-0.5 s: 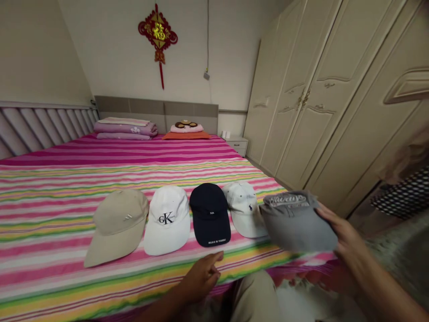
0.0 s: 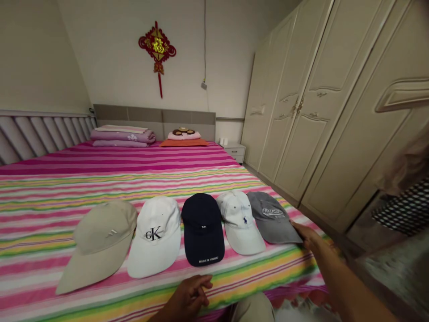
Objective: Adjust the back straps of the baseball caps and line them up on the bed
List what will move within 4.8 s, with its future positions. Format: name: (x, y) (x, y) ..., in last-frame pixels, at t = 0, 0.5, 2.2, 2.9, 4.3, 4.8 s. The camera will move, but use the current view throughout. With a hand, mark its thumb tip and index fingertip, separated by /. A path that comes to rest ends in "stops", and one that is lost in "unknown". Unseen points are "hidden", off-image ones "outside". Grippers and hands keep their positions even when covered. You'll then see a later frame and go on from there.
gray Always baseball cap: (273, 218) (273, 218) (263, 218) (271, 219) stops
left hand: (205, 297)/(211, 278) (205, 298)/(213, 279) (207, 301)/(214, 285) (203, 301)/(214, 285) (144, 272)/(143, 274) (142, 276)/(137, 281)
right hand: (286, 213)/(282, 219) (283, 209)/(288, 213) (256, 202)/(258, 202) (266, 194)/(269, 194) (209, 259)/(214, 268) (203, 260)/(208, 268)

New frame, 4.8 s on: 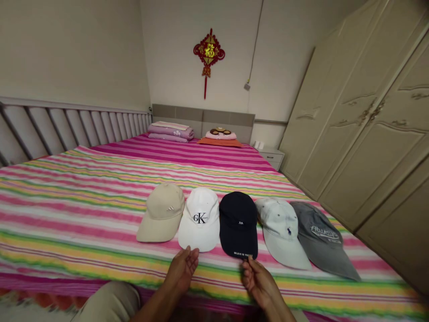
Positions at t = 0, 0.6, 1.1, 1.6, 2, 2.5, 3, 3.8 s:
gray Always baseball cap: (322, 238) (322, 238) (322, 238) (322, 238) (322, 238) (317, 235) (313, 233) (312, 238)
left hand: (192, 247)/(188, 249) (191, 248)/(189, 250) (193, 249)/(192, 251) (192, 250)/(191, 252) (191, 250)/(191, 253) (191, 251)/(191, 253) (191, 250)/(191, 253) (183, 251)/(183, 251)
right hand: (244, 252)/(248, 261) (257, 257)/(258, 263) (279, 252)/(286, 255) (274, 251)/(279, 252) (278, 256)/(280, 259) unknown

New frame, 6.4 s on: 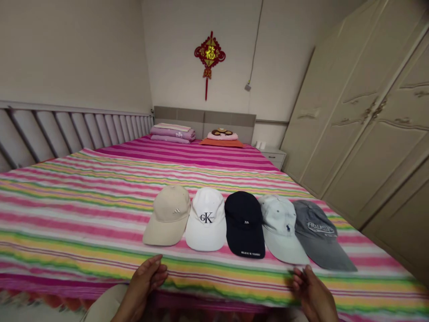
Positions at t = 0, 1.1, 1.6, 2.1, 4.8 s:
beige baseball cap: (168, 216) (168, 216) (168, 216) (168, 216) (203, 303)
left hand: (161, 261)/(160, 257) (177, 279)/(174, 275) unknown
right hand: (301, 263)/(303, 267) (291, 270)/(300, 282) unknown

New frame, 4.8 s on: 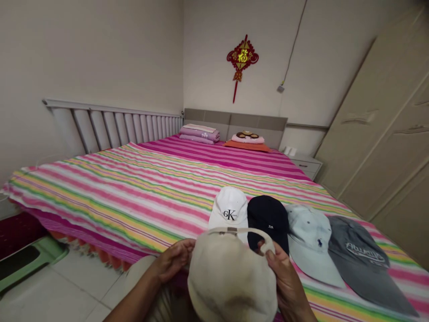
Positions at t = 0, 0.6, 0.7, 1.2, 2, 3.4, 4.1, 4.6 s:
beige baseball cap: (232, 279) (237, 299) (236, 303) (232, 303) (227, 287) (168, 204) stops
white CK baseball cap: (229, 212) (229, 212) (229, 212) (229, 212) (229, 212) (219, 218) (217, 282) (220, 291)
right hand: (263, 252)/(258, 244) (264, 261)/(250, 263) (254, 260)/(254, 278) (257, 246)/(263, 262) (247, 243)/(249, 242) (233, 243)/(234, 233) (240, 245)/(235, 229) (226, 252)/(223, 235)

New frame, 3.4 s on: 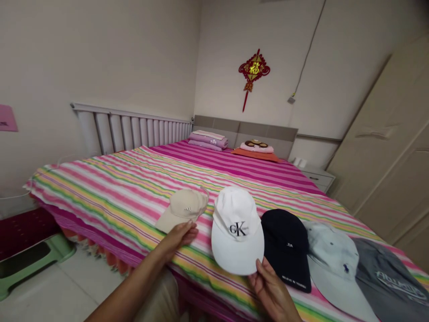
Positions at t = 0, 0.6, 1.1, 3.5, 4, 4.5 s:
white CK baseball cap: (237, 231) (250, 308) (255, 319) (184, 205) (188, 206) (188, 206)
navy baseball cap: (286, 246) (286, 246) (286, 246) (286, 246) (261, 244) (250, 303)
left hand: (189, 219)/(194, 223) (246, 263)/(249, 263) (254, 273)/(250, 272) (164, 217)/(163, 214) (211, 232)/(219, 239) (236, 258)/(239, 246)
right hand: (254, 261)/(253, 250) (270, 266)/(260, 247) (256, 273)/(249, 252) (296, 282)/(300, 278) (277, 288)/(278, 285) unknown

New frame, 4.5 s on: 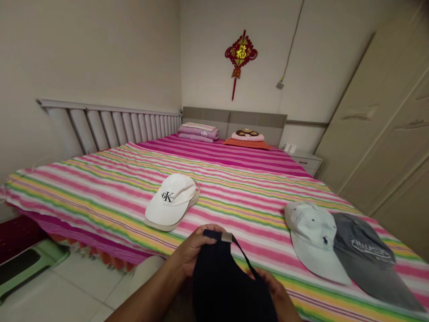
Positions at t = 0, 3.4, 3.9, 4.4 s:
navy baseball cap: (229, 283) (174, 197) stops
pale blue Polo baseball cap: (317, 240) (313, 235) (264, 252) (260, 279)
left hand: (216, 243)/(221, 232) (157, 222)/(154, 215) (224, 215)/(236, 222) (237, 241)/(244, 235)

